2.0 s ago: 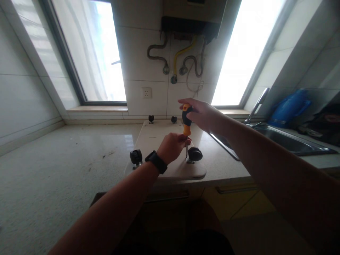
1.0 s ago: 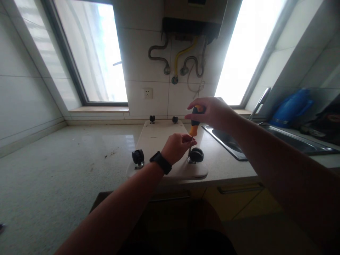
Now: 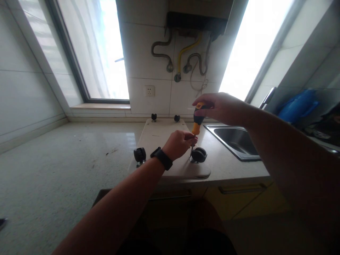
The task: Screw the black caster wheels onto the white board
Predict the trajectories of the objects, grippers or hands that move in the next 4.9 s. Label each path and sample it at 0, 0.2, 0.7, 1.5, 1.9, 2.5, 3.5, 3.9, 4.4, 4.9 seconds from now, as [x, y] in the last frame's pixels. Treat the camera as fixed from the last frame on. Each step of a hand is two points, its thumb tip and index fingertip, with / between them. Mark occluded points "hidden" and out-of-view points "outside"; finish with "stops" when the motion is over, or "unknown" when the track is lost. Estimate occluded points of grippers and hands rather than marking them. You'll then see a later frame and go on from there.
right hand: [194, 114]/[193, 106] [187, 113]/[200, 109] [191, 113]/[194, 110] [192, 114]/[201, 109] [198, 112]/[187, 103] [191, 111]/[202, 110] [197, 115]/[201, 111] [193, 113]/[193, 108] [190, 112]/[204, 115] [195, 114]/[195, 109]

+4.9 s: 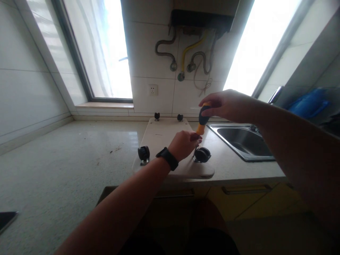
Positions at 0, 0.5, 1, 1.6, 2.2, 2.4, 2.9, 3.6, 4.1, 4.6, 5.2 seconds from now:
orange and black screwdriver: [201, 129] [201, 129] [204, 129] [201, 129] [198, 128] [188, 118] [157, 124] [184, 153] [214, 178] [215, 180] [215, 182]
small metal screw: hidden hidden hidden hidden hidden hidden hidden hidden hidden [111, 150] [121, 139]
left hand: [201, 142]/[203, 142] [202, 141]/[204, 144] [202, 141]/[204, 143] [199, 142]/[204, 143] [198, 141]/[202, 142] [193, 131]/[197, 131] [163, 139]/[165, 137] [174, 163]/[178, 166] [127, 132]/[129, 132] [111, 151]/[110, 152] [123, 137]/[124, 137]
right hand: [200, 114]/[199, 108] [206, 113]/[194, 103] [197, 108]/[207, 110] [200, 114]/[200, 107] [195, 110]/[201, 103] [208, 114]/[210, 112] [206, 156]/[203, 144] [218, 160]/[218, 140] [226, 182]/[226, 175] unknown

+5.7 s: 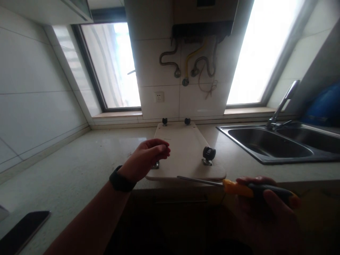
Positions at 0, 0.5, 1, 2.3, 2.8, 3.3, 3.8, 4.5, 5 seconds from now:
orange and black screwdriver: [238, 188] [251, 185] [250, 186] [249, 194] [263, 164] [234, 140] [227, 141] [215, 137] [210, 134]
small metal screw: [169, 148] [185, 161] [188, 163] [186, 158] [202, 162] [208, 162] [206, 162] stops
left hand: [166, 146]/[167, 145] [183, 157]/[183, 161] [187, 158]/[186, 164] [188, 158]/[185, 161] [191, 170]/[192, 169] [192, 182]/[195, 180] stops
right hand: [260, 189]/[257, 182] [283, 191]/[268, 183] [281, 192]/[270, 184] [276, 208]/[283, 199] [283, 154]/[293, 156] [232, 123]/[248, 122] [225, 124]/[237, 123] [207, 126]/[213, 107] [206, 122]/[210, 109]

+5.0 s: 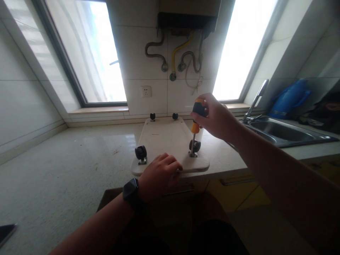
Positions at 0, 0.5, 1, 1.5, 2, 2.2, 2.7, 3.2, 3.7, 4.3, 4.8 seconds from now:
left hand: [178, 174]/[181, 172] [178, 174]/[181, 172] [183, 171]/[185, 171] [203, 138]/[197, 137] [202, 140]/[199, 139] [201, 139]/[201, 139] [204, 139]/[198, 141] [205, 141]/[196, 138] [200, 139]/[198, 140] stops
right hand: [191, 115]/[195, 103] [197, 113]/[188, 99] [197, 112]/[191, 98] [196, 108]/[192, 105] [190, 113]/[202, 105] [200, 108]/[190, 100] [197, 109]/[190, 105] [189, 112]/[203, 106] [192, 117]/[195, 106] [193, 116]/[192, 106] [199, 114]/[190, 102]

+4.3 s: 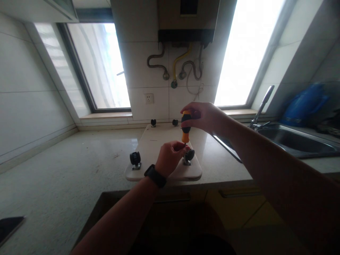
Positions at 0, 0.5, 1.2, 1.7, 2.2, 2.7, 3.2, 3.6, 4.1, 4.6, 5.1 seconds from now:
right hand: [180, 125]/[181, 115] [185, 124]/[178, 112] [186, 127]/[179, 111] [185, 124]/[176, 111] [180, 119]/[182, 115] [180, 119]/[194, 116] [186, 122]/[178, 112] [180, 123]/[191, 115] [178, 127]/[189, 120] [181, 123]/[179, 114] [179, 128]/[188, 122]

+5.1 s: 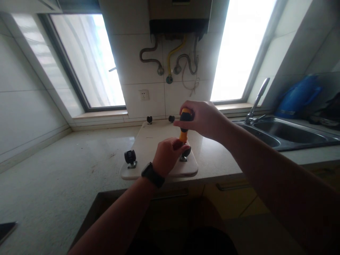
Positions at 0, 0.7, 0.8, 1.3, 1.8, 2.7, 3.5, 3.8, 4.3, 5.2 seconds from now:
orange and black screwdriver: [183, 135] [181, 135] [181, 135] [182, 133] [179, 135] [179, 134] [247, 130] [244, 158] [236, 157] [234, 156]
left hand: [190, 147]/[187, 145] [186, 147]/[186, 145] [187, 147]/[186, 145] [185, 147]/[186, 144] [181, 175]/[177, 154] [156, 171]/[165, 165] [155, 174]/[166, 168] [155, 174]/[166, 168] [156, 174]/[165, 169] [152, 172]/[160, 163]
right hand: [173, 124]/[182, 117] [179, 121]/[169, 113] [178, 120]/[170, 113] [173, 118]/[178, 113] [175, 122]/[175, 114] [170, 120]/[180, 113] [265, 118]/[270, 115] [249, 161]/[258, 160] [237, 162]/[243, 162] [239, 165]/[246, 160]

